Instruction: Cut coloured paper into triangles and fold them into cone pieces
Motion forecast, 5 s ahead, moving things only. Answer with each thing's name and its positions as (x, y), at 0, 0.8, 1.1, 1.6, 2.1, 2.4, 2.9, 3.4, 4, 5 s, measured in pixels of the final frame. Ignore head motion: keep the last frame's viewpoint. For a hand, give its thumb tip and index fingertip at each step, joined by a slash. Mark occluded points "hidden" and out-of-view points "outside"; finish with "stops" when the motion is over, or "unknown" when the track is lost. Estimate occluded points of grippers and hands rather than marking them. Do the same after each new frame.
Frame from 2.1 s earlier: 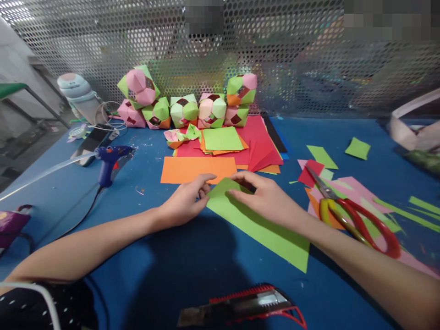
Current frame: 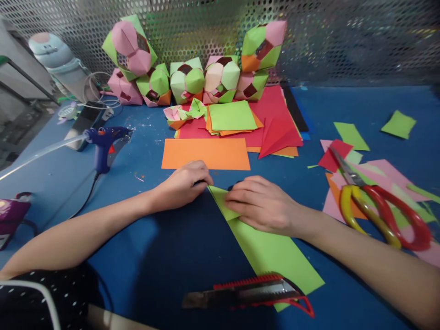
light green paper sheet: (267, 246) (268, 249) (268, 249) (268, 250) (270, 262) (273, 267) (269, 264) (269, 253) (269, 258) (261, 200)
left hand: (204, 182)/(211, 190) (205, 182)/(213, 189) (204, 182)/(213, 190) (204, 182)/(213, 189) (201, 181)/(212, 190) (209, 193)/(224, 194) (238, 242)/(221, 209) (241, 250)/(223, 208) (239, 249)/(228, 209) (229, 190)/(227, 193)

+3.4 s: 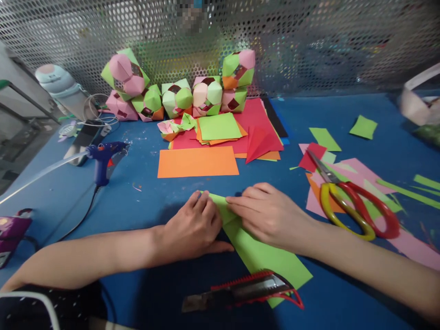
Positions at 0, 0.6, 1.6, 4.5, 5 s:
light green paper sheet: (260, 252) (260, 256) (247, 202) (233, 159) (234, 160)
red and yellow scissors: (343, 193) (343, 193) (343, 193) (332, 239) (317, 239)
left hand: (235, 251)/(217, 213) (233, 251)/(222, 213) (220, 195)/(219, 198) (217, 173)/(222, 165) (219, 180)/(223, 174)
right hand: (239, 213)/(229, 211) (237, 224)/(229, 205) (245, 189)/(229, 189) (331, 242)/(286, 222) (304, 248)/(276, 217)

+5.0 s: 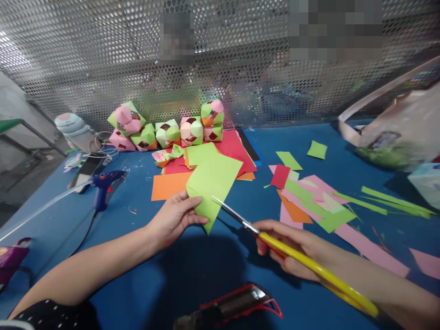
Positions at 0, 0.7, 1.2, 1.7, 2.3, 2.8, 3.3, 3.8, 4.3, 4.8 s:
light green paper sheet: (213, 183) (214, 197) (215, 197) (215, 199) (220, 199) (216, 211) (217, 215) (219, 222) (203, 210) (203, 210)
red and yellow scissors: (278, 246) (278, 252) (278, 252) (275, 253) (271, 255) (269, 256) (268, 261) (267, 262) (269, 256) (269, 235)
folded green paper triangle: hidden hidden hidden hidden hidden hidden hidden hidden (223, 242) (209, 181)
left hand: (202, 200)/(206, 195) (209, 206)/(213, 202) (210, 207)/(214, 203) (210, 207)/(215, 203) (213, 210)/(214, 205) (216, 216)/(220, 209) (219, 221)/(222, 218) (222, 228)/(227, 225) (222, 229)/(227, 223) (201, 176)/(192, 175)
right hand: (273, 256)/(252, 231) (270, 266)/(249, 237) (267, 267)/(248, 237) (269, 269)/(249, 238) (267, 271)/(246, 238) (266, 278)/(243, 240) (267, 284)/(238, 240) (260, 285)/(237, 240) (259, 275)/(243, 233) (264, 238)/(253, 215)

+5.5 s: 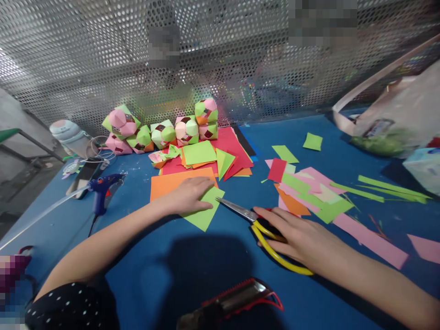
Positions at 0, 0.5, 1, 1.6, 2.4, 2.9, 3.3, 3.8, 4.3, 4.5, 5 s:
light green paper sheet: (205, 213) (203, 210) (214, 218) (226, 221) (224, 232) (221, 232) (221, 233) (221, 232) (221, 232) (221, 232) (225, 225)
red and yellow scissors: (268, 230) (279, 218) (283, 213) stops
left hand: (211, 207)/(215, 186) (197, 190)/(207, 181) (207, 197)/(209, 185) (206, 207)/(209, 197) (203, 216)/(207, 216) (200, 222)/(205, 223) (199, 222)/(204, 222) (199, 220)/(204, 221) (200, 220)/(204, 222) (198, 219)/(203, 220) (235, 270)/(230, 236)
right hand: (265, 232)/(255, 211) (278, 220)/(272, 204) (227, 206)/(224, 203) (224, 196)/(221, 194) (229, 220)/(220, 225) (235, 231)/(227, 233) (235, 233)/(226, 233) (235, 238)/(231, 239) (235, 236)/(231, 237) (235, 238)/(230, 238) (240, 246)/(237, 243)

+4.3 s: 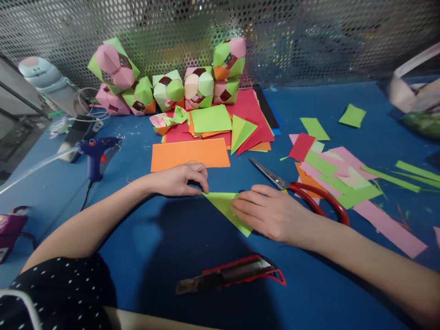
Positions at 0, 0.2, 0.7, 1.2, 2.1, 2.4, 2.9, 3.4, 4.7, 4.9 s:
light green paper sheet: (228, 208) (228, 208) (232, 201) (228, 206) (224, 203) (225, 203) (239, 207) (241, 212) (235, 181) (227, 174)
left hand: (203, 194)/(208, 197) (201, 193)/(207, 195) (238, 245)/(235, 212) (213, 221)/(204, 189) (241, 272)/(235, 222) (238, 268)/(234, 221) (228, 232)/(232, 220) (229, 202)/(236, 189) (231, 179)/(228, 189) (226, 173)/(223, 174)
right hand: (242, 213)/(235, 213) (242, 215)/(234, 214) (243, 222)/(240, 218) (243, 221)/(240, 219) (235, 211)/(224, 208) (240, 215)/(224, 196) (260, 199)/(251, 187) (258, 196)/(246, 191) (310, 190)/(301, 179) (311, 202)/(302, 188)

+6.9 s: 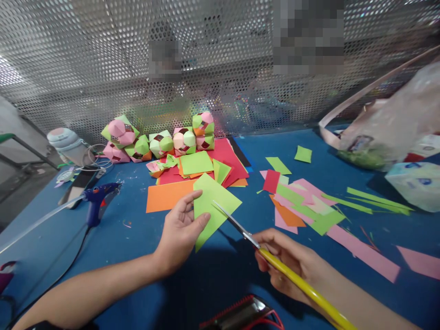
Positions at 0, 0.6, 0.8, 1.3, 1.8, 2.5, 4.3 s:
light green paper sheet: (213, 205) (213, 206) (213, 205) (216, 210) (220, 213) (224, 221) (201, 208)
red and yellow scissors: (273, 259) (273, 259) (273, 260) (270, 262) (268, 263) (266, 264) (330, 237)
left hand: (210, 214)/(202, 194) (210, 214)/(201, 193) (211, 214)/(201, 192) (215, 219)/(203, 195) (219, 223)/(205, 197) (225, 230)/(208, 201) (205, 205)/(192, 188)
right hand: (261, 267)/(251, 250) (257, 268)/(254, 253) (256, 267)/(253, 254) (253, 274)/(249, 250) (252, 273)/(246, 247) (249, 274)/(244, 248) (324, 236)/(308, 223)

